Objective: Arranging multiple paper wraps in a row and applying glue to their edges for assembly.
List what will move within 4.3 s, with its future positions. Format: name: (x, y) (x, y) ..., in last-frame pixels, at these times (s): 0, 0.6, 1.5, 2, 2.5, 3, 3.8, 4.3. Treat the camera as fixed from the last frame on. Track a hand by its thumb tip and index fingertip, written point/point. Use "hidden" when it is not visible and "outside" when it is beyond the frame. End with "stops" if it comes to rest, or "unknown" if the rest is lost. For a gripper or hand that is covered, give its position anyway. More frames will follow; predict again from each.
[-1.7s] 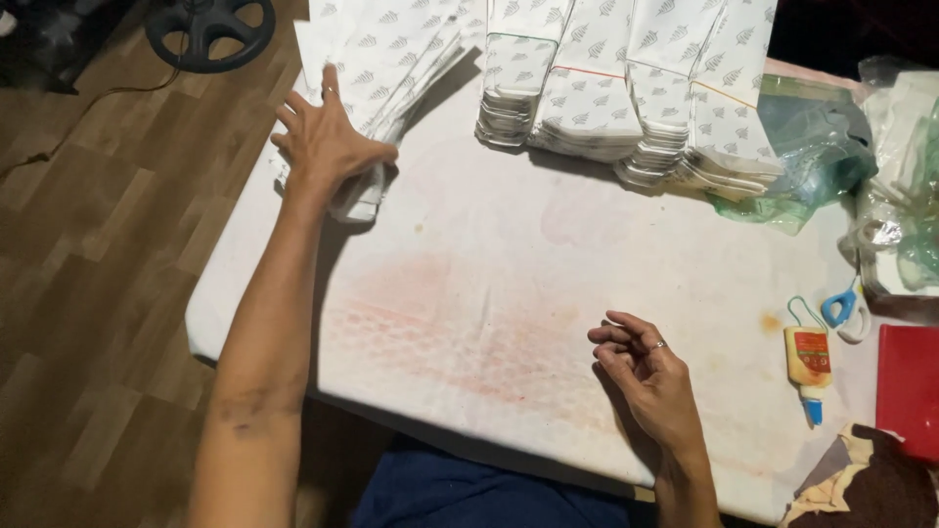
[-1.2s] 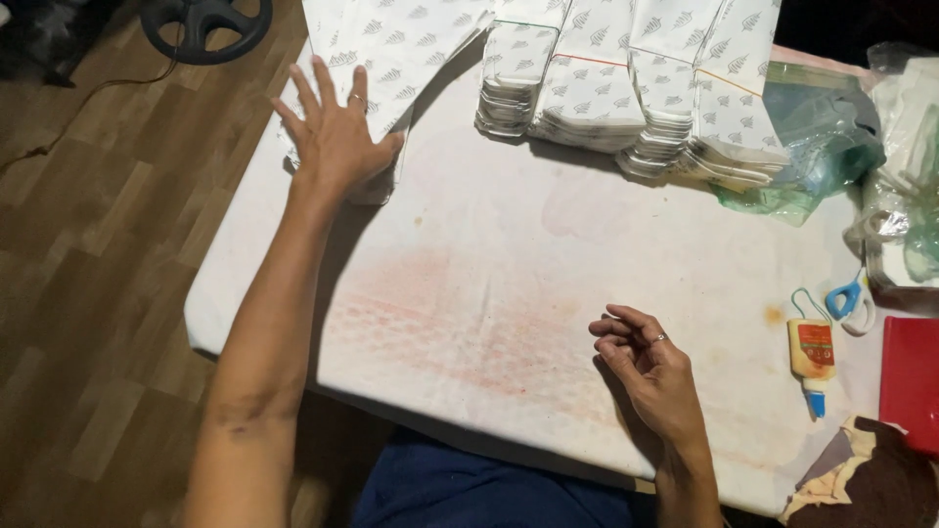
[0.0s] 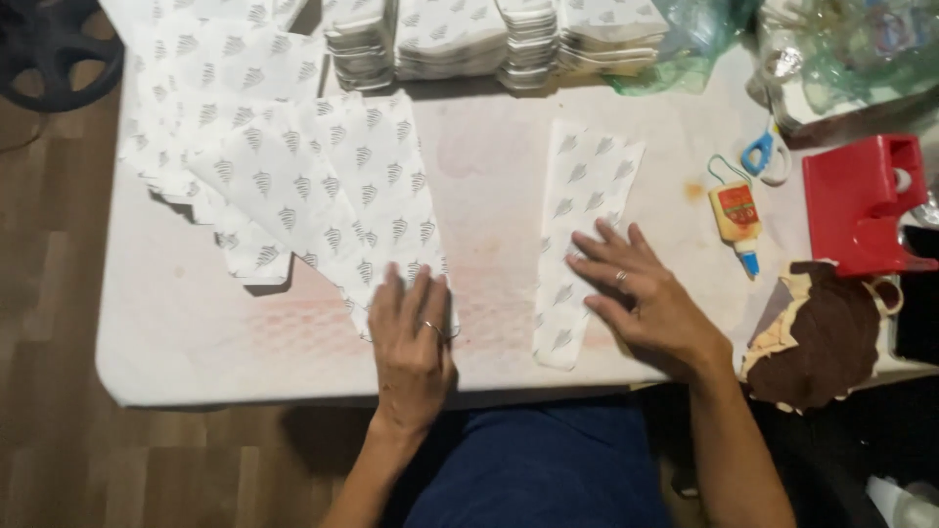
white leaf-print paper wrap: (584, 227) (581, 230) (571, 237) (576, 242) (661, 239) (691, 225) (703, 240) (703, 240)
white leaf-print paper wrap: (389, 198) (389, 198) (389, 198) (389, 198) (389, 198) (389, 198) (444, 202) (627, 223)
glue bottle with blue tip: (737, 217) (737, 217) (737, 217) (737, 217) (785, 216) stops
left hand: (440, 315)/(444, 279) (577, 377)/(578, 358) (586, 364)/(585, 357) (571, 369)/(597, 322) (668, 363)/(682, 318) (699, 355)/(714, 312) (490, 284)/(455, 235) (658, 298)/(626, 248)
right hand: (579, 297)/(565, 264) (583, 385)/(585, 356) (597, 362)/(606, 359) (706, 284)/(704, 275) (774, 237)/(797, 230) (717, 349)/(722, 336) (752, 279)/(750, 260) (823, 170)/(824, 167)

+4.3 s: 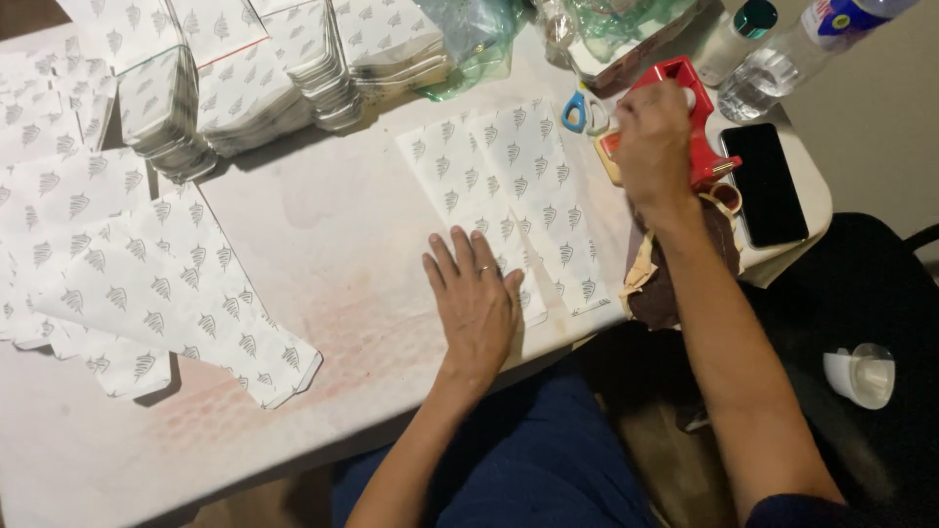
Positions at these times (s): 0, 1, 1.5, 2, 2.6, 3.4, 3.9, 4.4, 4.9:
white leaf-print paper wrap: (469, 213) (483, 224) (487, 221) (478, 233) (488, 231) stops
white leaf-print paper wrap: hidden hidden hidden hidden (424, 229) (447, 234) (404, 250) stops
white leaf-print paper wrap: (169, 308) (169, 308) (169, 308) (169, 308) (398, 243) (412, 239) (387, 246) (241, 288) (254, 295)
left hand: (520, 269)/(476, 235) (537, 346)/(527, 333) (534, 335)/(528, 331) (488, 348)/(499, 323) (473, 329)/(443, 290) (464, 325)/(446, 288) (439, 338)/(421, 300) (372, 361)/(359, 329) (497, 363)/(482, 334)
right hand: (617, 108)/(618, 104) (545, 339)/(539, 324) (543, 331)/(550, 329) (546, 334)/(535, 325) (543, 329)/(524, 322) (501, 330)/(471, 303) (455, 334)/(436, 292) (458, 333)/(438, 296) (525, 341)/(514, 311)

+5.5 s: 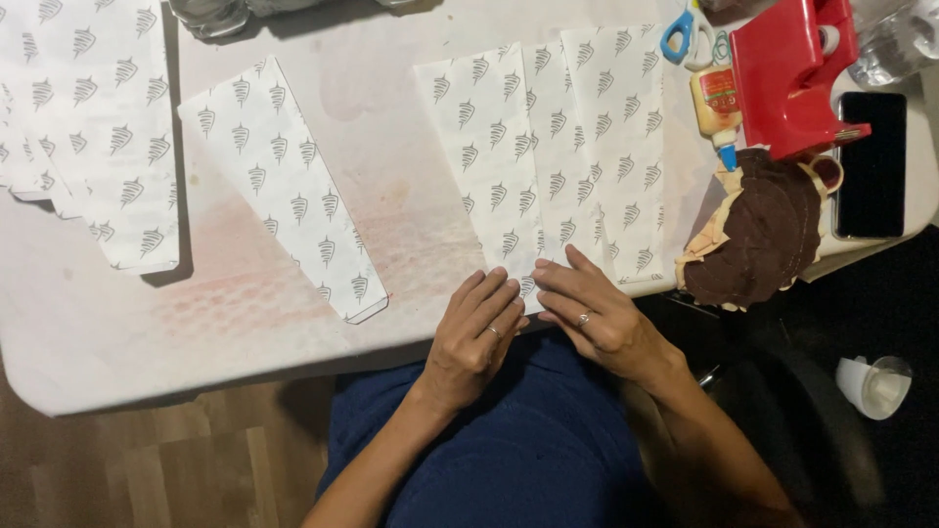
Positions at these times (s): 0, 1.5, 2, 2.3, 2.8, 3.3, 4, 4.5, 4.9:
white leaf-print paper wrap: (286, 188) (415, 178) (418, 183) (421, 184) (415, 187) (411, 213) stops
white leaf-print paper wrap: hidden hidden hidden hidden hidden hidden (341, 188) (365, 199) (362, 200)
left hand: (530, 313)/(523, 298) (475, 292)/(468, 253) (488, 313)/(466, 275) (468, 326)/(459, 312) (461, 313)/(454, 305) (267, 254)/(255, 232) (395, 301)/(383, 270) (390, 327)/(386, 305) (397, 341)/(389, 329)
right hand: (533, 311)/(532, 296) (542, 306)/(514, 287) (527, 308)/(507, 288) (470, 324)/(470, 309) (471, 315)/(479, 313) (476, 316)/(471, 313) (485, 315)/(458, 293) (451, 325)/(426, 307) (405, 342)/(408, 331)

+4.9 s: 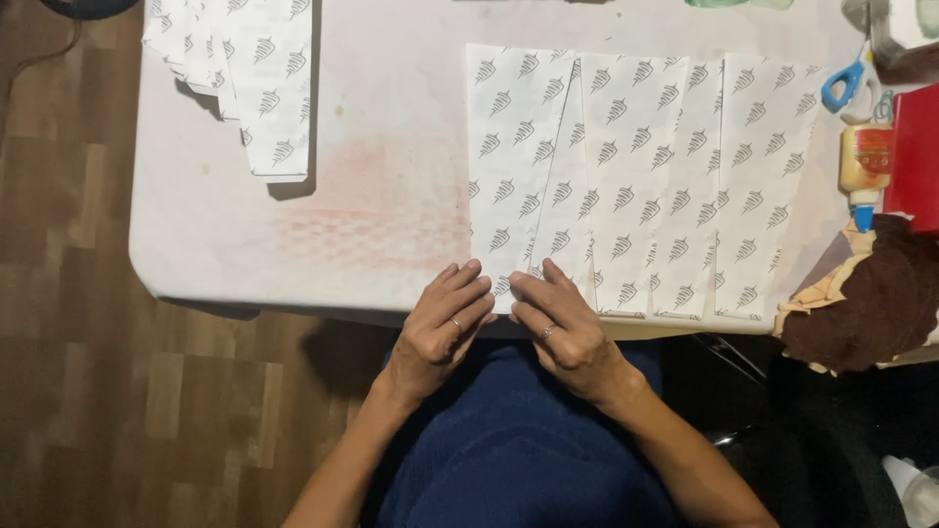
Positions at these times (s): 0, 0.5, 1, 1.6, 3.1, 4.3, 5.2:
left hand: (499, 311)/(495, 298) (498, 303)/(492, 297) (489, 314)/(487, 305) (492, 299)/(487, 296) (493, 309)/(454, 253) (440, 298)/(417, 279) (326, 215)/(324, 187)
right hand: (507, 314)/(512, 305) (509, 306)/(515, 305) (516, 310)/(516, 312) (508, 303)/(518, 303) (520, 306)/(504, 281) (445, 299)/(453, 297) (452, 300)/(453, 299)

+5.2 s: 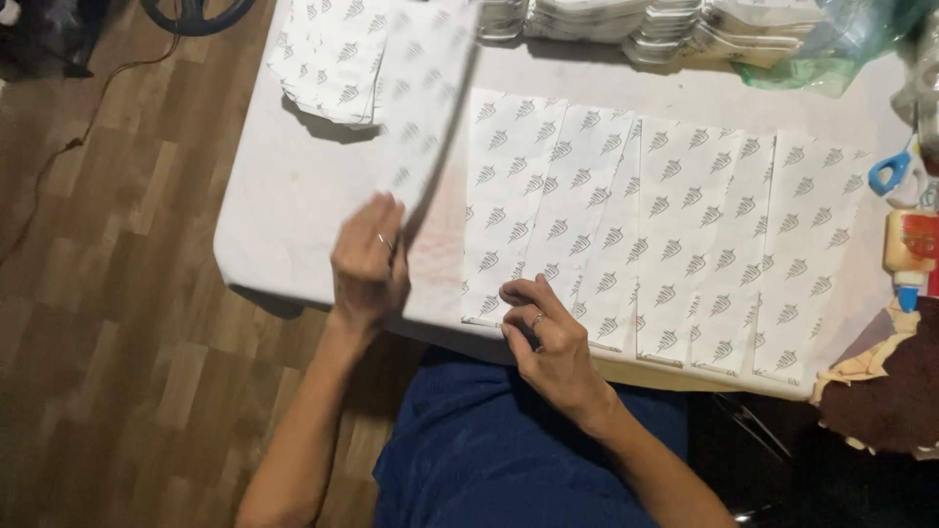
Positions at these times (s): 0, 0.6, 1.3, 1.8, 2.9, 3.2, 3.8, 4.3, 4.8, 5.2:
loose pile of printed paper wraps: (335, 59) (335, 59) (335, 59) (335, 59) (341, 8) (334, 18) (306, 85) stops
white leaf-print paper wrap: (423, 95) (459, 187) (456, 188) (456, 187) (462, 193) stops
white leaf-print paper wrap: hidden hidden hidden hidden hidden hidden (396, 159) (379, 179) stops
left hand: (397, 230)/(401, 205) (472, 324)/(437, 275) (423, 316)/(421, 308) (437, 305)/(420, 289) (333, 59)/(328, 60) (348, 64)/(341, 55) (387, 250)/(375, 216) (386, 260)/(370, 235) (369, 311)/(369, 300) (366, 302)/(366, 297)
right hand: (501, 324)/(502, 322) (503, 319)/(493, 305) (437, 319)/(441, 313) (446, 312)/(453, 310) (453, 309)/(459, 313) (452, 309)/(456, 312) (447, 311)/(444, 300) (445, 317)/(421, 297) (378, 314)/(383, 301) (376, 309)/(383, 306)

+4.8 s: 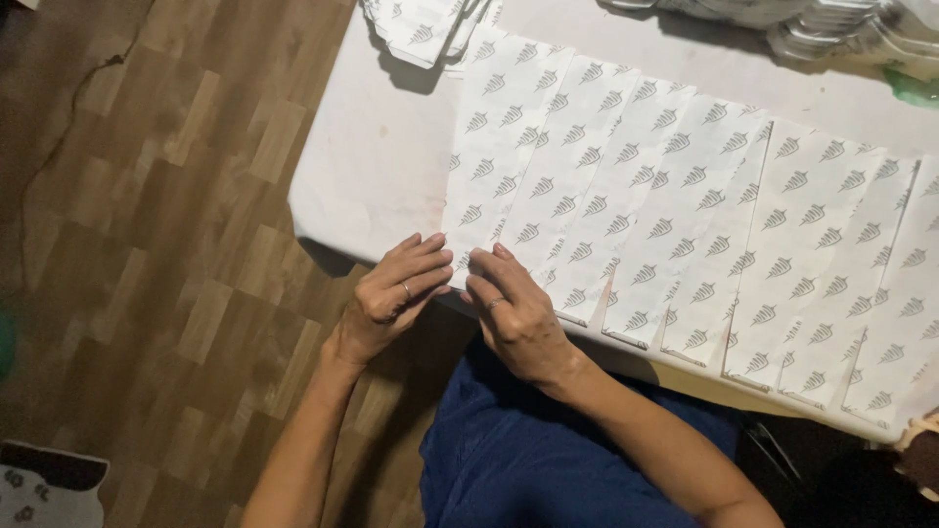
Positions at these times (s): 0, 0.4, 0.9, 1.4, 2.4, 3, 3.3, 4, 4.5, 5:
white leaf-print paper wrap: (494, 147) (490, 147) (492, 149) (496, 155) (650, 165) stops
left hand: (452, 286)/(454, 275) (449, 276)/(449, 271) (452, 279)/(451, 275) (456, 275)/(451, 271) (841, 386)/(867, 375) (893, 398)/(904, 389) (874, 413)/(902, 387) (863, 416)/(892, 389) (895, 412)/(898, 392) (873, 374)/(895, 386)
right hand: (459, 290)/(466, 278) (458, 285)/(465, 282) (467, 282)/(473, 285) (473, 284)/(479, 286) outside outside outside outside outside outside

